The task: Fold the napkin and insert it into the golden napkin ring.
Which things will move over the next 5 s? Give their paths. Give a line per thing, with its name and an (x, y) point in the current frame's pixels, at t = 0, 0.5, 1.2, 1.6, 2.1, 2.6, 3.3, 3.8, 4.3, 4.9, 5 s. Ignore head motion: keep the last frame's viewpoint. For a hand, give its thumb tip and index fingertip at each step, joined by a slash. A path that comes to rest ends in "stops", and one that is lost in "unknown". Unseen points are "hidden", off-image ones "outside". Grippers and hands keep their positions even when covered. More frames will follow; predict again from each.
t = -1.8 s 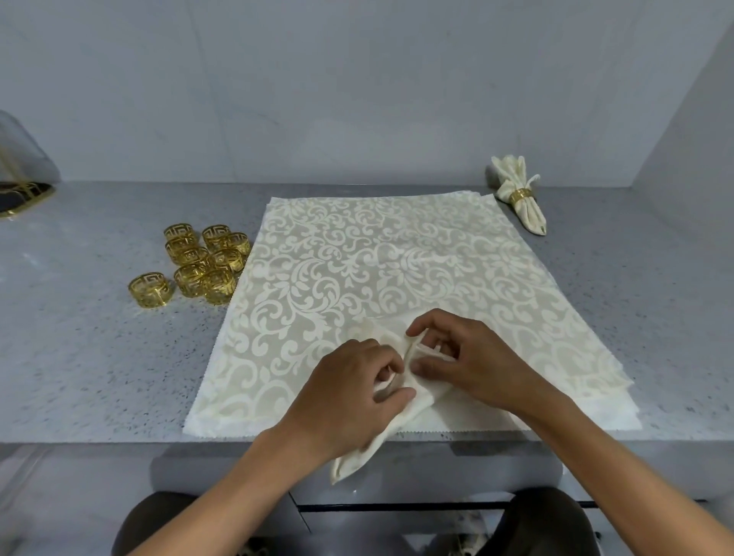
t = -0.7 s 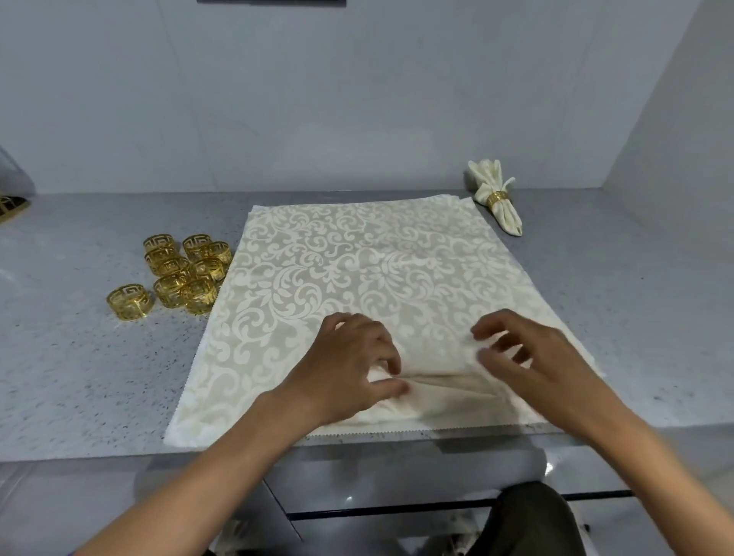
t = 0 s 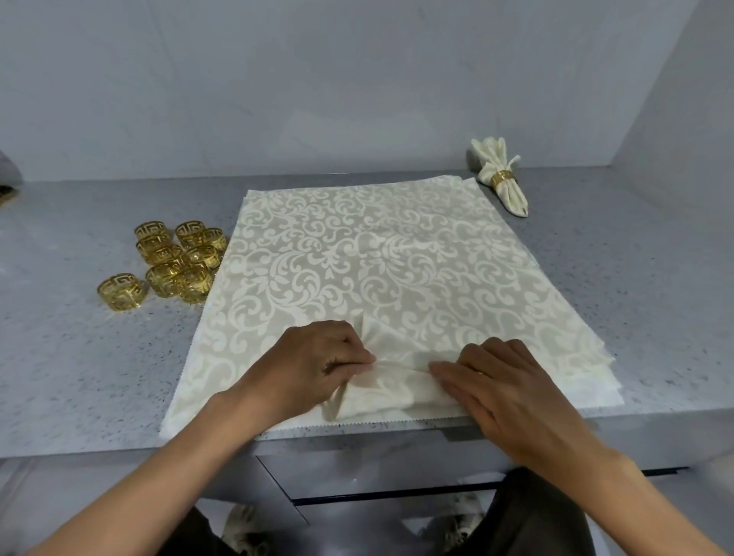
cream patterned napkin: (401, 381) (393, 370) (412, 342) (373, 342) (400, 346) (390, 346) (385, 345) (392, 349) (395, 322) (398, 310) (402, 308)
left hand: (370, 364)/(377, 361) (365, 404)/(376, 358) (388, 333)/(359, 338) (372, 329)/(370, 335) (400, 339)/(400, 297) (409, 361)/(400, 297) (402, 355)/(391, 295) (402, 374)/(389, 299) (373, 324)/(352, 329) (359, 301)/(356, 283) (357, 309)/(368, 295)
right hand: (450, 382)/(439, 369) (448, 378)/(432, 366) (476, 332)/(494, 356) (409, 323)/(405, 285) (418, 324)/(415, 285) (397, 329)/(395, 285) (397, 331)/(395, 289) (425, 356)/(402, 331) (433, 320)/(422, 316) (457, 304)/(457, 310) (461, 306)/(462, 314)

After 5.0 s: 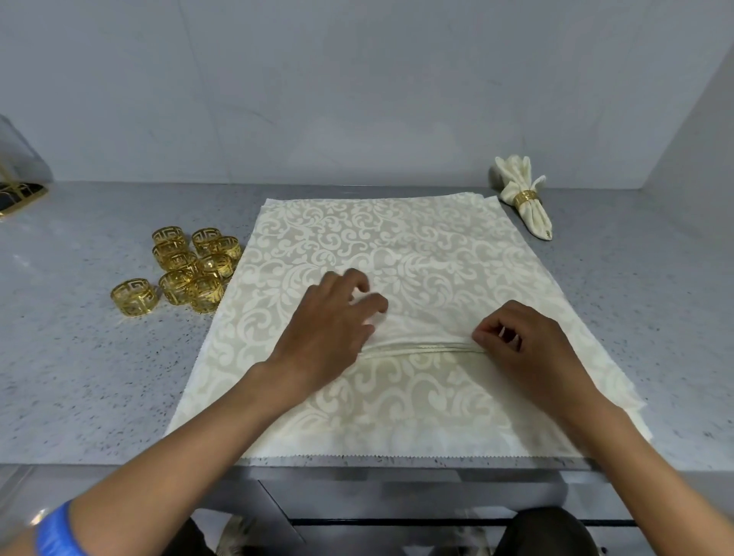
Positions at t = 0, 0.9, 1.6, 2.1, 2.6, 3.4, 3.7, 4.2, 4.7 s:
cream patterned napkin: (415, 332) (402, 342) (374, 340) (398, 343) (411, 342) (405, 332) (401, 333) (406, 339) (428, 344)
golden napkin ring: (206, 293) (206, 293) (201, 279) (394, 309) (451, 288) (436, 328) (418, 335) (421, 342) (409, 341)
left hand: (368, 330)/(380, 316) (384, 346)/(390, 341) (195, 296)/(201, 298) (369, 335)/(373, 343) (396, 355)/(391, 330) (383, 342)/(393, 322) (379, 328)/(385, 329) (402, 349)/(408, 321) (416, 351)/(416, 322)
right hand: (479, 334)/(479, 343) (386, 388)/(391, 326) (380, 403)/(377, 334) (407, 344)/(407, 313) (447, 312)/(458, 274) (431, 346)/(431, 315) (418, 346)/(420, 323) (444, 357)/(438, 346) (448, 356)/(446, 356)

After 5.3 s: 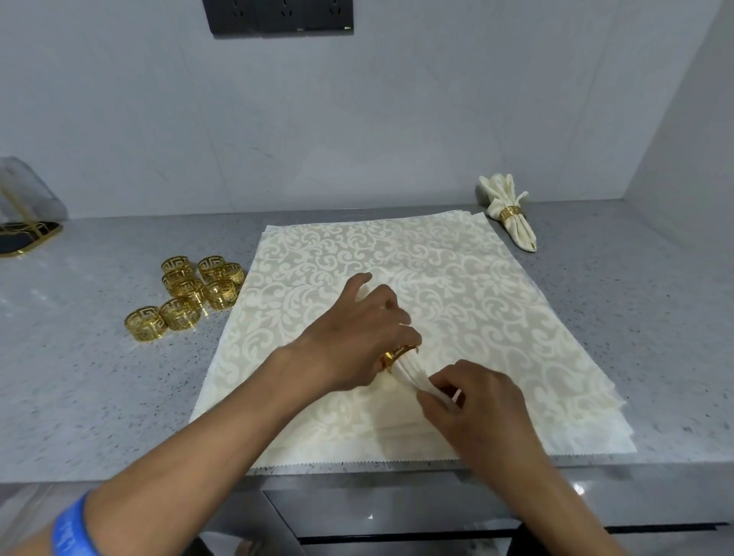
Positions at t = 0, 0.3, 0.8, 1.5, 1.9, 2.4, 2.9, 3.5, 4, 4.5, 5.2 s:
cream patterned napkin: (404, 365) (390, 372) (399, 365) (402, 357) (409, 360) (411, 364) (406, 347) (508, 240) (579, 194) (538, 206) (539, 209)
golden napkin ring: (397, 355) (387, 354) (395, 348) (404, 340) (408, 347) (409, 348) (405, 334) (512, 252) (582, 198) (540, 208) (538, 206)
left hand: (376, 358)/(412, 330) (379, 375)/(366, 329) (393, 368)/(387, 319) (391, 354)/(395, 339) (387, 293)/(389, 283) (376, 299)/(379, 299) (394, 367)/(384, 352) (440, 299)/(439, 307) (481, 262)/(478, 248) (478, 264)/(477, 246) (430, 353)/(431, 343)
right hand: (418, 399)/(428, 406) (398, 370)/(410, 374) (406, 366)/(413, 323) (426, 358)/(434, 359) (416, 288)/(402, 277) (423, 283)/(418, 281) (385, 338)/(434, 364) (517, 262)/(527, 279) (590, 203)/(591, 219) (545, 211)/(557, 223) (463, 375)/(465, 373)

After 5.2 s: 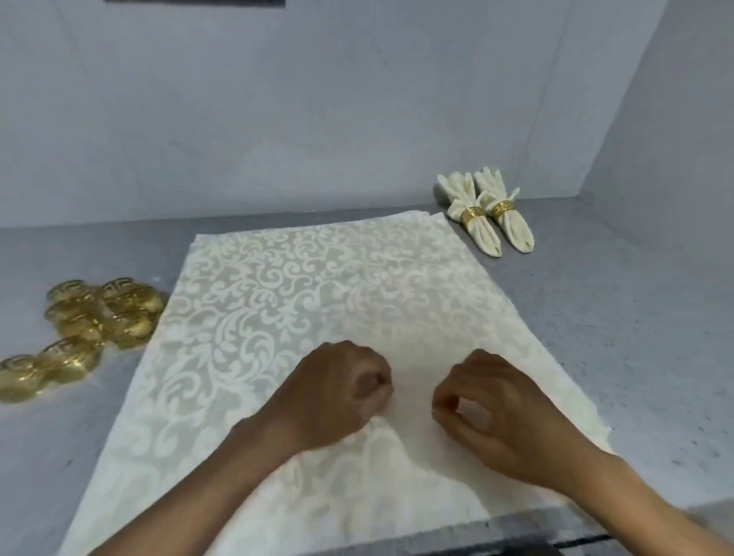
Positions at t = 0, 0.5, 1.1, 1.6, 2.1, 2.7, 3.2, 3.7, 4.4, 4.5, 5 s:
cream patterned napkin: (335, 327) (335, 327) (342, 326) (338, 325) (338, 333) (350, 366) (345, 354) (347, 365) (331, 412) (331, 412) (355, 383)
left hand: (390, 401)/(391, 385) (317, 505)/(325, 483) (327, 499)/(320, 470) (302, 460)/(304, 463) (150, 461)/(143, 483) (139, 424)/(102, 458) (150, 370)/(131, 401) (184, 387)/(177, 354) (207, 543)/(219, 431) (207, 531)/(214, 429) (180, 362)/(199, 331)
right hand: (430, 428)/(432, 422) (410, 491)/(402, 470) (420, 440)/(416, 447) (433, 432)/(430, 441) (516, 390)/(511, 404) (525, 366)/(514, 350) (481, 311)/(507, 321) (485, 299)/(495, 294) (521, 433)/(530, 381) (445, 428)/(463, 372) (289, 480)/(316, 439)

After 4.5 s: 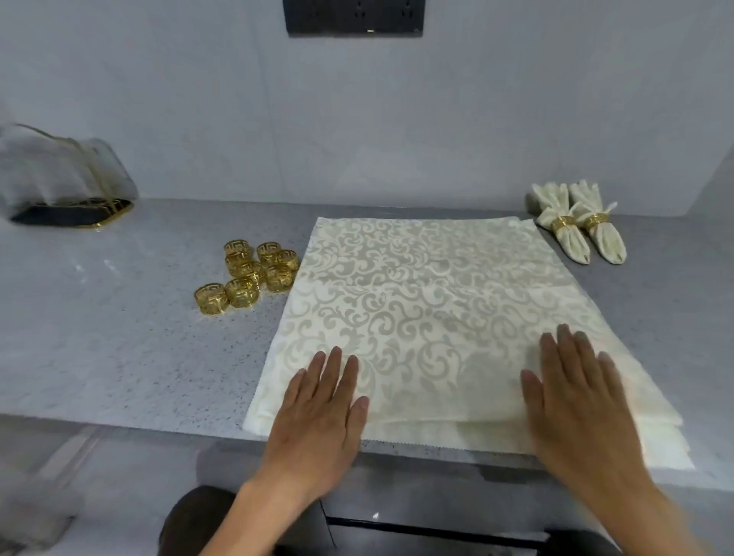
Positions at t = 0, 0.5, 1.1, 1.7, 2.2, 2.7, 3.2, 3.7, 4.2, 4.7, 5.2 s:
cream patterned napkin: (445, 342) (450, 339) (456, 338) (449, 353) (450, 351) (449, 351) (439, 355) (451, 358) (451, 351) (451, 356) (448, 358)
left hand: (361, 394)/(352, 345) (323, 301)/(334, 283) (388, 334)/(390, 332) (285, 420)/(290, 403) (279, 422)/(283, 415) (376, 372)/(382, 332) (369, 347)/(379, 314) (353, 349)/(357, 338) (422, 375)/(421, 342) (465, 390)/(461, 354) (477, 419)/(468, 411)
right hand: (529, 374)/(546, 343) (401, 391)/(413, 377) (430, 334)/(428, 338) (434, 369)/(434, 345) (437, 372)/(424, 365) (429, 367)/(432, 351) (436, 300)/(431, 275) (556, 304)/(557, 292) (532, 327)/(538, 326) (482, 398)/(480, 387) (511, 348)/(514, 322)

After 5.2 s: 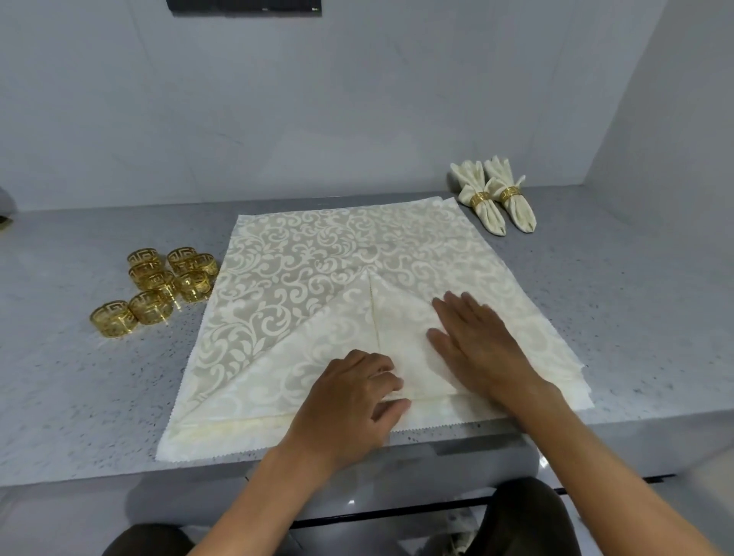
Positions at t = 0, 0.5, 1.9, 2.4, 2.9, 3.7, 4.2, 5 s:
cream patterned napkin: (378, 344) (374, 343) (388, 341) (389, 339) (385, 337) (388, 331) (379, 331) (375, 333)
left hand: (406, 400)/(400, 393) (348, 351)/(362, 348) (329, 312)/(315, 318) (365, 319)/(362, 289) (398, 372)/(387, 372) (395, 386)/(391, 400) (396, 382)/(392, 385) (315, 328)/(321, 319)
right hand: (436, 325)/(439, 299) (380, 351)/(384, 378) (375, 357)/(396, 378) (370, 355)/(367, 353) (457, 309)/(446, 293) (513, 296)/(490, 301) (392, 287)/(394, 286) (412, 350)/(410, 344)

